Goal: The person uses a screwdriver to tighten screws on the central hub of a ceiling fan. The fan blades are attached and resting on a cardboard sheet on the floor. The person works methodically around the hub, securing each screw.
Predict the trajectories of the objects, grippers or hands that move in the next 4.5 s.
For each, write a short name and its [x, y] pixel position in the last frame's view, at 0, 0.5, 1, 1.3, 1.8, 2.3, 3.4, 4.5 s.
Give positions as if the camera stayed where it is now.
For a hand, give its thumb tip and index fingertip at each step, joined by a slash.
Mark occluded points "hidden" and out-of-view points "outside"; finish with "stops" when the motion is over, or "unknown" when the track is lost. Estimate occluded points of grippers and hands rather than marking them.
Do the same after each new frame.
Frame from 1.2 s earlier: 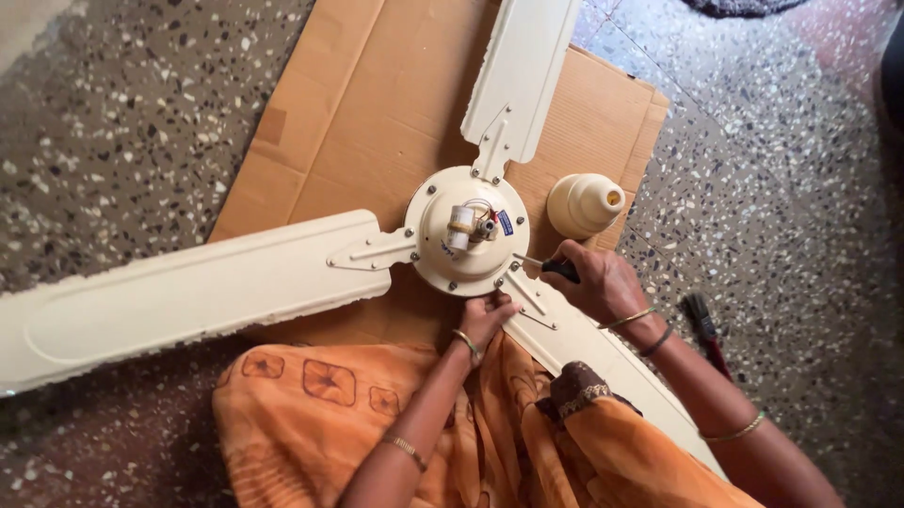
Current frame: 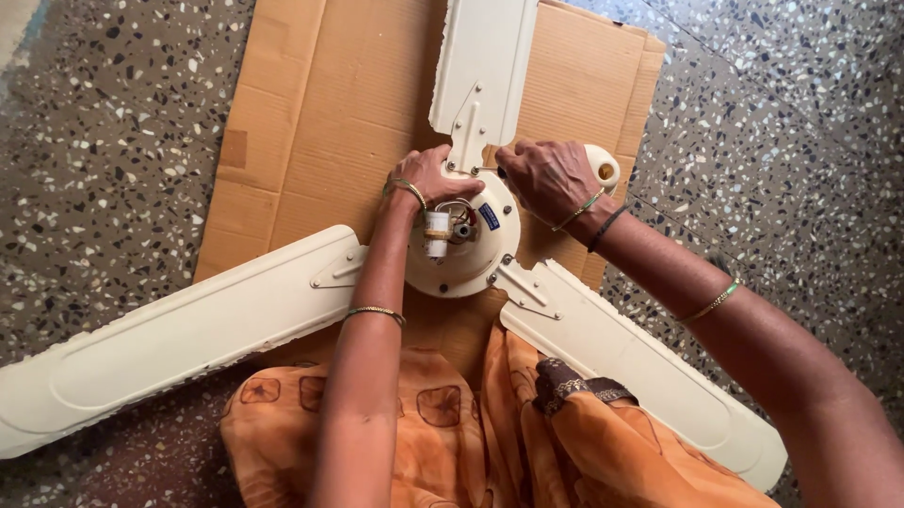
black-handled screwdriver: [500, 171] [482, 170] [488, 169] [490, 168] [483, 172] [500, 178] [460, 172] [460, 179]
left hand: [482, 190]/[451, 164] [487, 195]/[444, 171] [490, 202]/[444, 176] [488, 199]/[442, 175] [484, 196]/[441, 175] [479, 199]/[436, 176] stops
right hand: [503, 168]/[515, 163] [490, 166]/[501, 167] [512, 154]/[516, 165] [489, 169]/[520, 168] [494, 161]/[517, 183] [496, 188]/[519, 185] [470, 158]/[493, 182] [468, 172]/[499, 187]

